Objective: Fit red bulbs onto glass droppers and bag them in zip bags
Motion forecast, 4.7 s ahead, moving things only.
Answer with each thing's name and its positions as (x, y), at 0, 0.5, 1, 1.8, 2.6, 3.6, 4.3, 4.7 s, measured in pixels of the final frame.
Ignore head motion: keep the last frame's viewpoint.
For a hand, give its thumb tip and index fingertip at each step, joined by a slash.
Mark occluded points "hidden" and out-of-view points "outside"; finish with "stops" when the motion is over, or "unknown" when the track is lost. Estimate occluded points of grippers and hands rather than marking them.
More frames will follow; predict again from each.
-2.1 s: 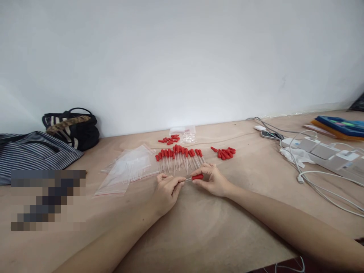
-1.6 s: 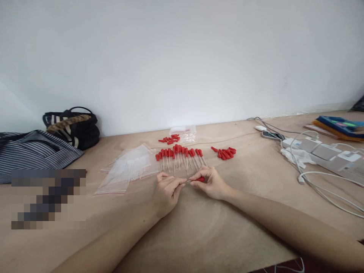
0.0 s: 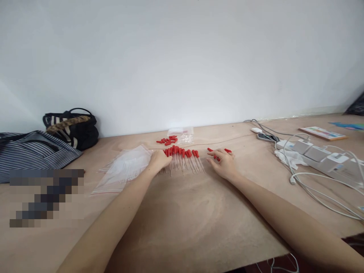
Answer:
red rubber bulb: hidden hidden hidden hidden (200, 167) (193, 182) stops
left hand: (170, 158)/(168, 162) (136, 160)/(134, 162) (143, 164)/(140, 167) (179, 181)/(180, 182) (177, 181)/(180, 181) (179, 183)/(182, 185) stops
right hand: (209, 158)/(208, 156) (211, 157)/(209, 155) (218, 152)/(217, 153) (214, 156)/(215, 158) (202, 168)/(199, 167) (189, 185)/(187, 184) (188, 186)/(188, 182) (188, 185)/(185, 183)

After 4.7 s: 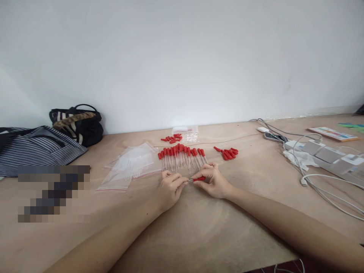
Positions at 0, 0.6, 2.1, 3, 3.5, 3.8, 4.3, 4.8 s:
red rubber bulb: hidden hidden hidden hidden (226, 156) (199, 175) (198, 178) (198, 180)
left hand: (186, 181)/(188, 183) (186, 181)/(189, 184) (147, 156)/(146, 157) (167, 163)/(165, 164) (181, 178)/(183, 181) (181, 179)/(183, 182) (183, 180)/(184, 183) (184, 182)/(186, 185)
right hand: (194, 183)/(191, 182) (193, 184)/(191, 183) (223, 152)/(221, 151) (225, 152)/(228, 156) (218, 154)/(219, 157) (198, 178)/(196, 176) (195, 181)/(194, 182) (193, 184)/(193, 184)

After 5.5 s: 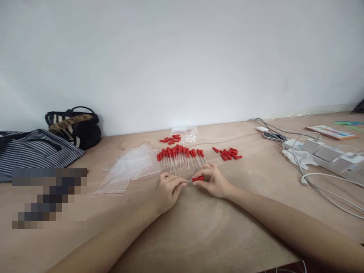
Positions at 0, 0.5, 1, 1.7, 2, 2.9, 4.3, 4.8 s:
glass dropper tube: (189, 181) (188, 178) (213, 166) (205, 165) (205, 165) hidden hidden hidden
red rubber bulb: (198, 178) (197, 172) (214, 148) (205, 153) stops
glass dropper tube: hidden hidden hidden hidden hidden (190, 173) (192, 181) (191, 181)
red rubber bulb: hidden hidden hidden (216, 150) (215, 148) (202, 172) (203, 180) (202, 180)
left hand: (185, 183)/(187, 185) (185, 182)/(187, 185) (148, 165)/(144, 164) (144, 164)/(139, 169) (160, 164)/(158, 167) (179, 178)/(187, 175) (188, 182)/(189, 184) (188, 182)/(190, 185)
right hand: (193, 183)/(193, 182) (196, 176)/(194, 168) (211, 148)/(212, 148) (222, 147)/(222, 149) (216, 149)/(219, 150) (201, 174)/(197, 174) (197, 184)/(196, 184) (194, 184)/(192, 181)

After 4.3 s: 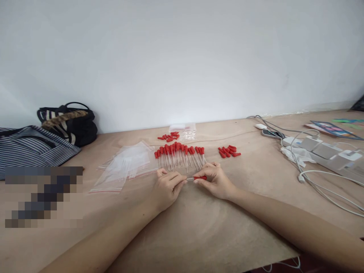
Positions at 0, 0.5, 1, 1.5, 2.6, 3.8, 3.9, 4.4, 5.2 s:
glass dropper tube: (189, 179) (188, 179) (189, 179) (189, 180) (164, 161) hidden hidden hidden hidden
red rubber bulb: (200, 177) (200, 178) (199, 176) (200, 179) (156, 163) hidden hidden hidden hidden
left hand: (185, 180)/(187, 182) (186, 180)/(188, 183) (185, 179)/(187, 184) (186, 180)/(187, 185) (166, 161)/(167, 165) (150, 160)/(147, 160) (143, 161)/(137, 161) (141, 162)/(136, 166) (181, 178)/(184, 180)
right hand: (194, 182)/(194, 182) (191, 182)/(189, 179) (192, 180)/(194, 181) (189, 187)/(188, 180) (206, 165)/(204, 158) (225, 149)/(227, 150) (226, 150)/(228, 151) (227, 149)/(227, 151) (199, 171)/(197, 171)

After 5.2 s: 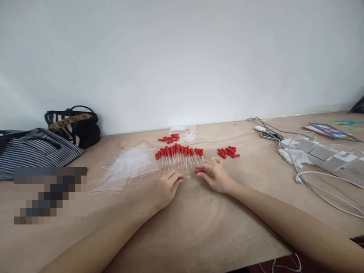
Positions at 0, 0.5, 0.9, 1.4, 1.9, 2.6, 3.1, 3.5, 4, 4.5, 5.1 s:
glass dropper tube: (185, 177) (187, 178) (188, 179) (188, 179) (188, 179) (188, 178) (188, 181) (189, 179) (189, 179) (211, 162) (209, 167)
red rubber bulb: (199, 171) (196, 176) (196, 177) (197, 177) (197, 176) (196, 174) (199, 178) (197, 177) (198, 175) (217, 153) (208, 154)
left hand: (181, 179)/(184, 180) (182, 180)/(186, 181) (182, 180)/(186, 181) (183, 181)/(187, 182) (184, 181)/(187, 181) (182, 179)/(187, 181) (185, 182)/(187, 185) (185, 180)/(188, 183) (184, 180)/(186, 179) (143, 163)/(139, 162) (143, 161)/(139, 165)
right hand: (199, 172)/(197, 172) (194, 179)/(191, 178) (193, 181)/(191, 180) (192, 181)/(187, 181) (193, 182)/(192, 175) (192, 181)/(188, 173) (192, 183)/(191, 183) (190, 183)/(190, 180) (197, 177)/(195, 175) (215, 148)/(216, 150) (212, 147)/(213, 149)

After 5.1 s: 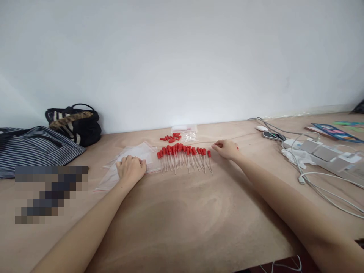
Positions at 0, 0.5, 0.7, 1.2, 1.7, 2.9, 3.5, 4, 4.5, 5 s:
glass dropper tube: hidden (186, 176) (186, 174) (190, 177) (191, 179) (190, 177) (190, 177) (213, 165) (216, 165) (220, 166)
red rubber bulb: hidden hidden (228, 152) (198, 176) (200, 178) (199, 176) (199, 175) (219, 152) (214, 151) (220, 154)
left hand: (145, 160)/(140, 164) (182, 174)/(181, 179) (181, 175)/(184, 176) (182, 177)/(187, 180) (186, 180)/(189, 181) (186, 178)/(189, 180) (185, 178)/(189, 179) (153, 163)/(151, 163) (145, 162)/(140, 165) (143, 161)/(137, 166)
right hand: (214, 146)/(215, 148) (223, 155)/(226, 157) (223, 153)/(225, 155) (199, 179)/(195, 178) (197, 180)/(195, 180) (196, 182)/(194, 175) (195, 181)/(193, 176) (218, 151)/(218, 149) (212, 150)/(214, 150) (230, 148)/(230, 150)

